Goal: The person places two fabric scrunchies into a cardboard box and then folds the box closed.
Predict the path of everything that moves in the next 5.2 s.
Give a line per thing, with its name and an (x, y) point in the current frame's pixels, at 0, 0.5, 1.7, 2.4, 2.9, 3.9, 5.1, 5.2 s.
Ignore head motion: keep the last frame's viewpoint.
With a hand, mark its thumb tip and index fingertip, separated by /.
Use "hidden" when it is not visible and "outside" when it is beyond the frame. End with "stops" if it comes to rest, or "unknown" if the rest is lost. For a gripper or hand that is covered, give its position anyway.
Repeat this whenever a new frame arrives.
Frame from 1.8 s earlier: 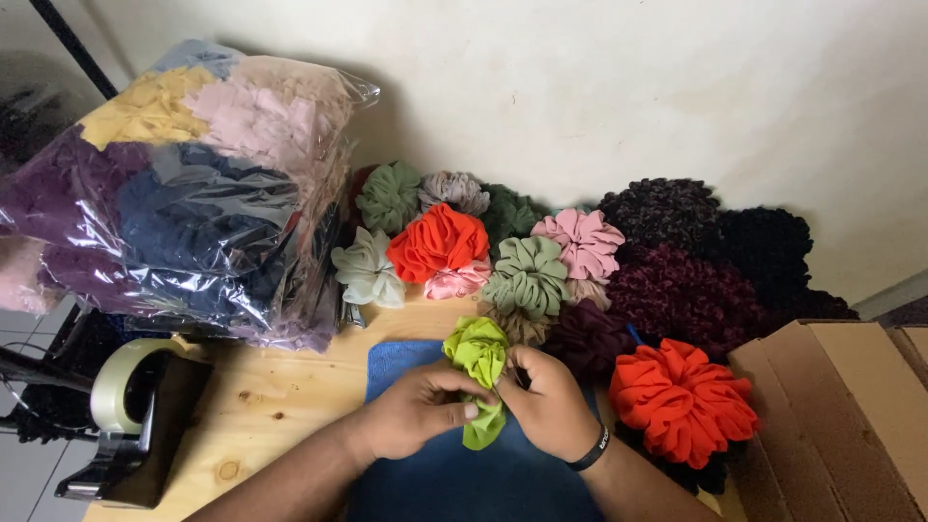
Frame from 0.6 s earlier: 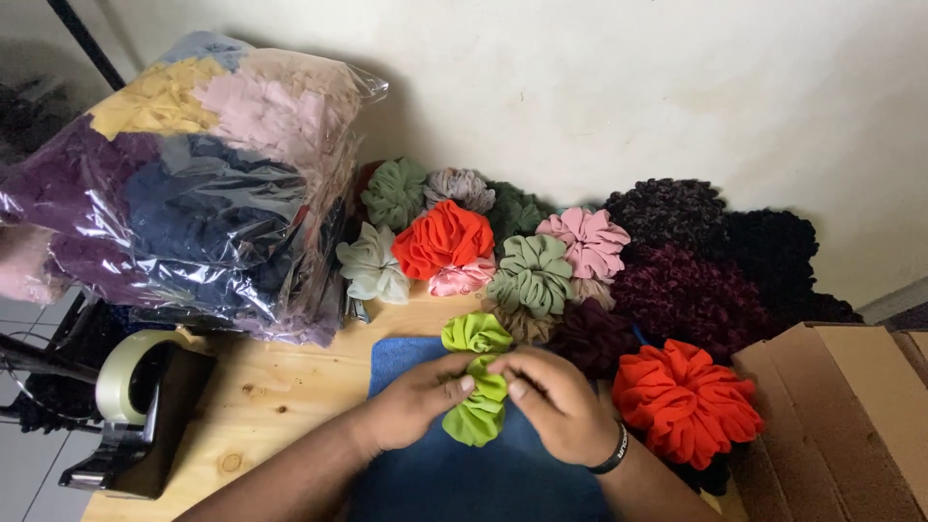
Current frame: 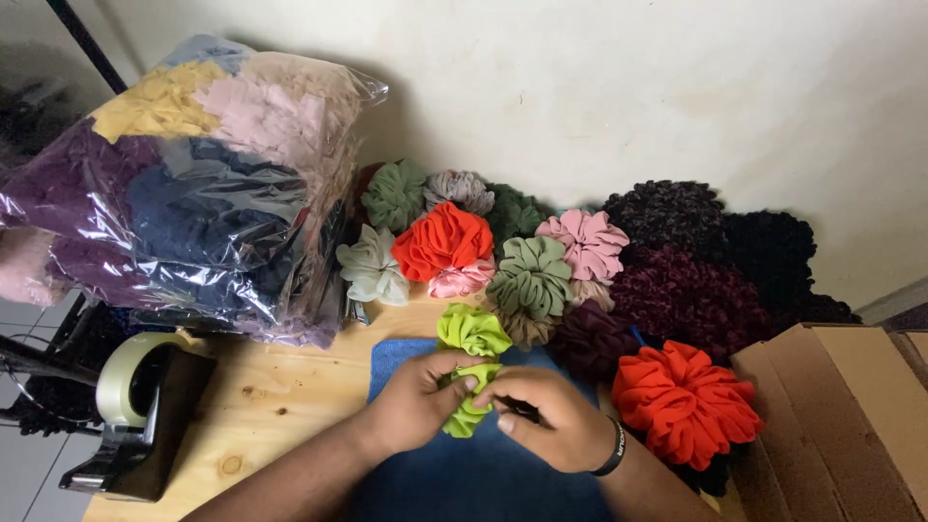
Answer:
lime green scrunchie: (471, 365) (470, 366) (473, 366) (462, 348) (468, 355) (467, 364) (453, 350) (454, 352)
black thread snips: (519, 409) (536, 380) hidden (533, 378) (524, 382) (534, 375) (521, 383) (513, 390)
left hand: (477, 380)/(492, 371) (467, 391)/(484, 363) (477, 415)/(496, 356) (466, 387)/(474, 340) (474, 394)/(483, 352) (469, 377)/(463, 351) (454, 376)/(447, 354) (453, 378)/(449, 354)
right hand: (493, 416)/(477, 406) (512, 379)/(495, 365) (505, 382)/(491, 380) (503, 380)/(502, 366) (503, 372)/(501, 377) (511, 374)/(498, 361) (507, 388)/(500, 356) (502, 394)/(499, 366)

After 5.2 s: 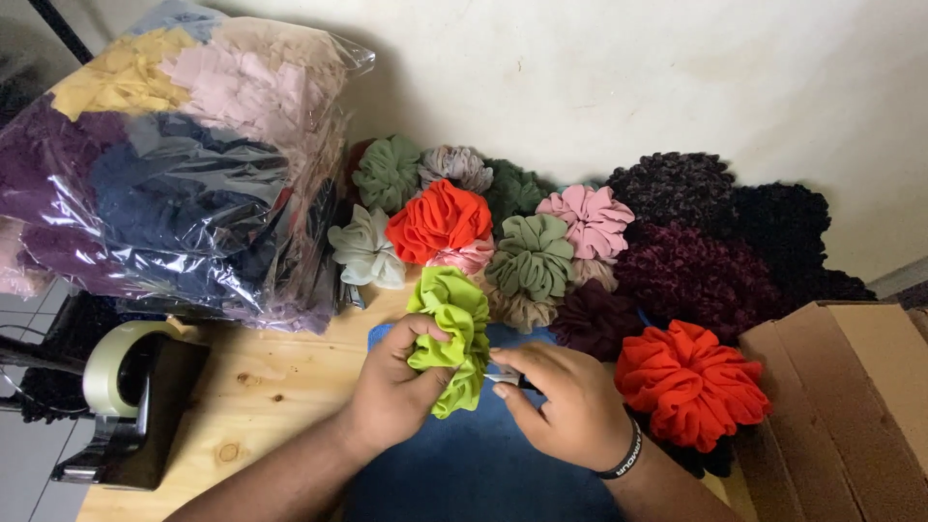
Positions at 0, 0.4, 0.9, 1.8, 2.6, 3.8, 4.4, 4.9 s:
lime green scrunchie: (450, 338) (455, 343) (457, 347) (475, 377) (475, 403) (479, 407) (482, 405) (482, 399)
black thread snips: (510, 378) (497, 378) (507, 377) (527, 388) (529, 386) (519, 400) (495, 404) (494, 402)
left hand: (449, 365)/(444, 341) (460, 370)/(452, 350) (457, 367)/(447, 341) (453, 404)/(469, 346) (443, 409)/(480, 358) (462, 417)/(489, 369) (469, 414)/(492, 368) (474, 413)/(492, 365)
right hand: (499, 382)/(495, 353) (494, 383)/(489, 363) (503, 382)/(497, 359) (520, 397)/(499, 351) (517, 391)/(519, 365) (510, 406)/(510, 381) (497, 407)/(494, 389) (500, 402)/(493, 389)

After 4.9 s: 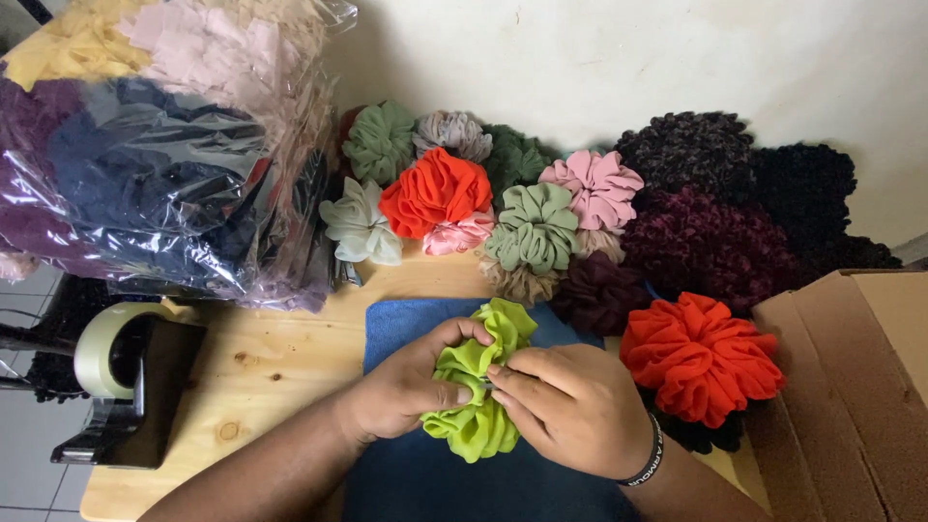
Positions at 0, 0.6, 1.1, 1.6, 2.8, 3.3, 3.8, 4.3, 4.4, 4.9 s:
lime green scrunchie: (478, 381) (480, 381) (481, 375) (476, 373) (454, 315) (488, 331) (487, 352) (490, 367) (493, 364) (503, 331)
black thread snips: (490, 386) (524, 373) (552, 363) (549, 371) hidden (553, 330) (548, 326) (553, 325) (555, 325) (561, 323)
left hand: (470, 396)/(489, 346) (474, 396)/(490, 346) (467, 396)/(485, 341) (449, 404)/(476, 338) (425, 357)/(437, 328) (443, 338)/(451, 301) (451, 324)/(430, 276) (474, 364)/(476, 313) (473, 373)/(477, 312) (469, 347)/(460, 316)
right hand: (496, 385)/(489, 372) (500, 385)/(490, 380) (535, 362)/(543, 336) (531, 377)/(541, 342) (498, 405)/(488, 405) (512, 334)/(503, 313) (522, 320)/(498, 313) (519, 317)/(500, 311) (522, 316)/(504, 302) (536, 317)/(519, 297)

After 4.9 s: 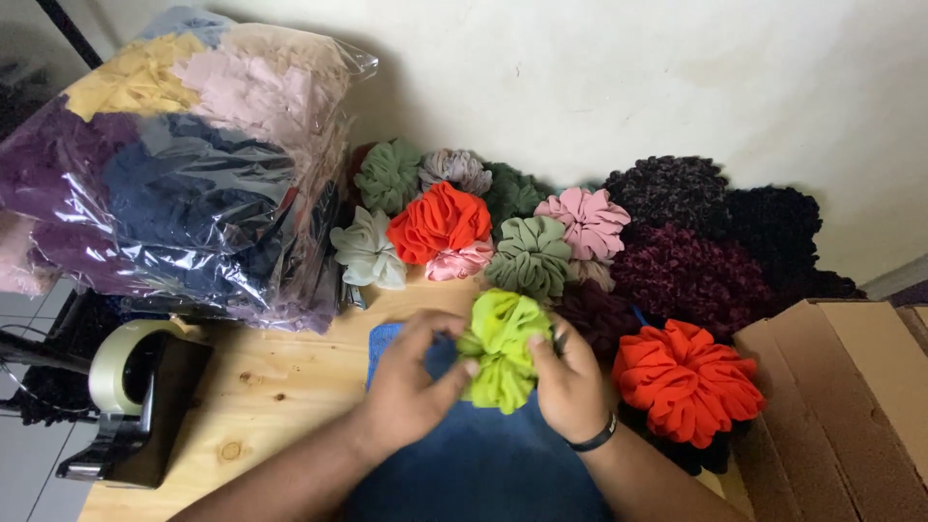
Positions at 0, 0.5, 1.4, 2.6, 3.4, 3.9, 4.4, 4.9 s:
lime green scrunchie: (503, 348) (471, 369) (494, 367) (492, 383) (483, 372) (497, 390) (412, 342) (300, 343)
black thread snips: (557, 341) (532, 350) (561, 353) (539, 354) (567, 515) (606, 496) (604, 501) (588, 493)
left hand: (472, 362)/(464, 333) (473, 384)/(480, 336) (460, 401)/(473, 361) (496, 429)/(495, 326) (489, 391)/(498, 350) (497, 364)/(505, 361) (420, 355)/(414, 310) (304, 396)/(307, 345)
right hand: (534, 335)/(518, 317) (500, 367)/(511, 301) (535, 356)/(535, 339) (520, 355)/(509, 354) outside/(532, 490) (592, 508)/(577, 475) (591, 513)/(575, 476) (571, 502)/(562, 456)

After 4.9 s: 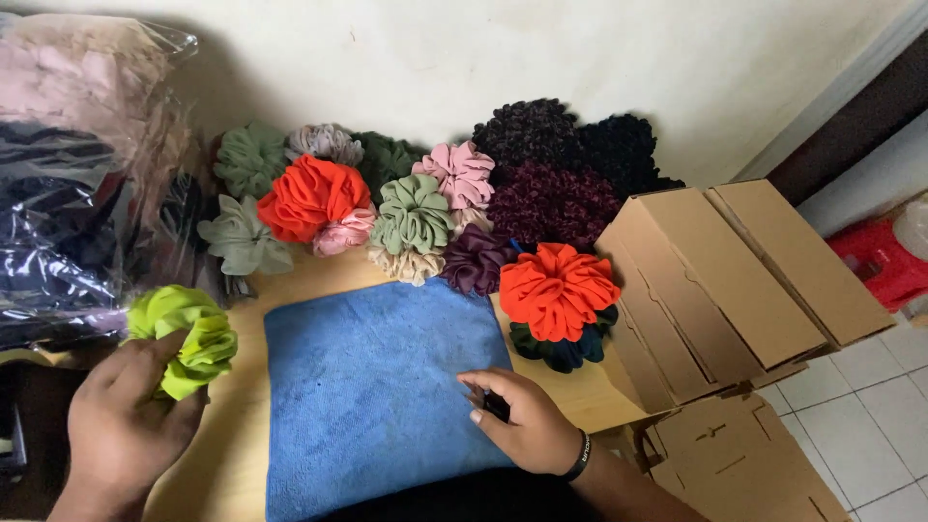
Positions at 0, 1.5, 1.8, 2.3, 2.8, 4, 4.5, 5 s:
lime green scrunchie: (183, 336) (415, 181) (440, 202) (432, 203) stops
black thread snips: (490, 403) (428, 382) (432, 372) (468, 308) (490, 331) stops
flat unfolded cardboard box: (732, 467) (732, 467) (732, 467) (732, 467) (732, 467) (783, 518) outside (817, 519)
left hand: (195, 385)/(185, 332) (400, 218)/(396, 191) (434, 247)/(431, 195) (378, 310)/(385, 276) (381, 329)/(389, 303) (373, 330)/(384, 309) (366, 322)/(377, 303) (327, 331)/(342, 296)
right hand: (471, 411)/(458, 375) (409, 392)/(395, 364) (417, 380)/(403, 343) (481, 345)/(453, 302) (692, 517)/(713, 487) outside outside unknown

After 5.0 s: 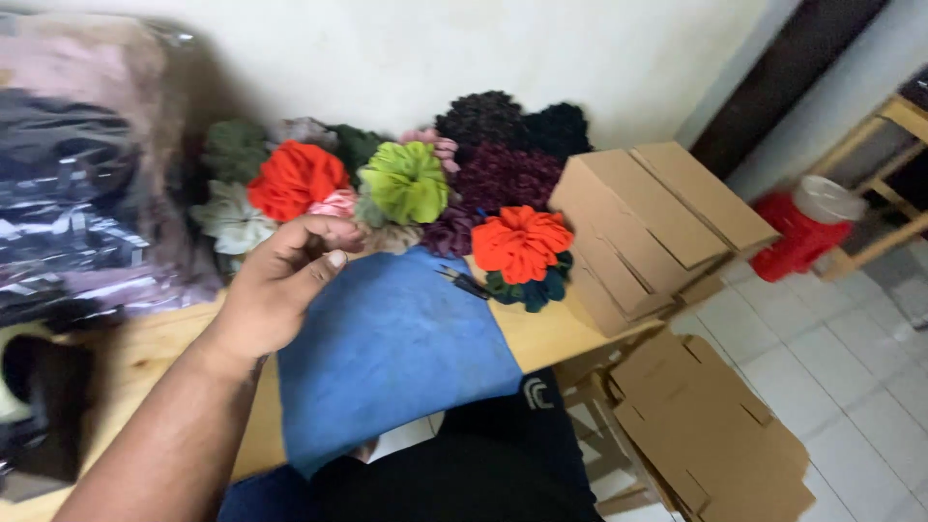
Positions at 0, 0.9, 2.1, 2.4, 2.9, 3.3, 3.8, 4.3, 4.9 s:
flat unfolded cardboard box: (730, 389) (391, 381) (364, 365) stops
orange-red scrunchie: (519, 242) (519, 242) (519, 242) (519, 242) (513, 242) (459, 261) (372, 340) (384, 339) (407, 325)
dark green and navy scrunchie: (531, 289) (531, 289) (531, 289) (531, 289) (486, 271) (418, 292) (339, 397) (328, 349) (307, 360)
left hand: (339, 257)/(349, 228) (286, 398)/(286, 349) (224, 351)/(195, 317) (238, 328)/(222, 292) (237, 322)/(225, 297) (274, 348)/(253, 295) (339, 445)/(336, 342) (327, 392)/(323, 323) (280, 341)/(252, 300)

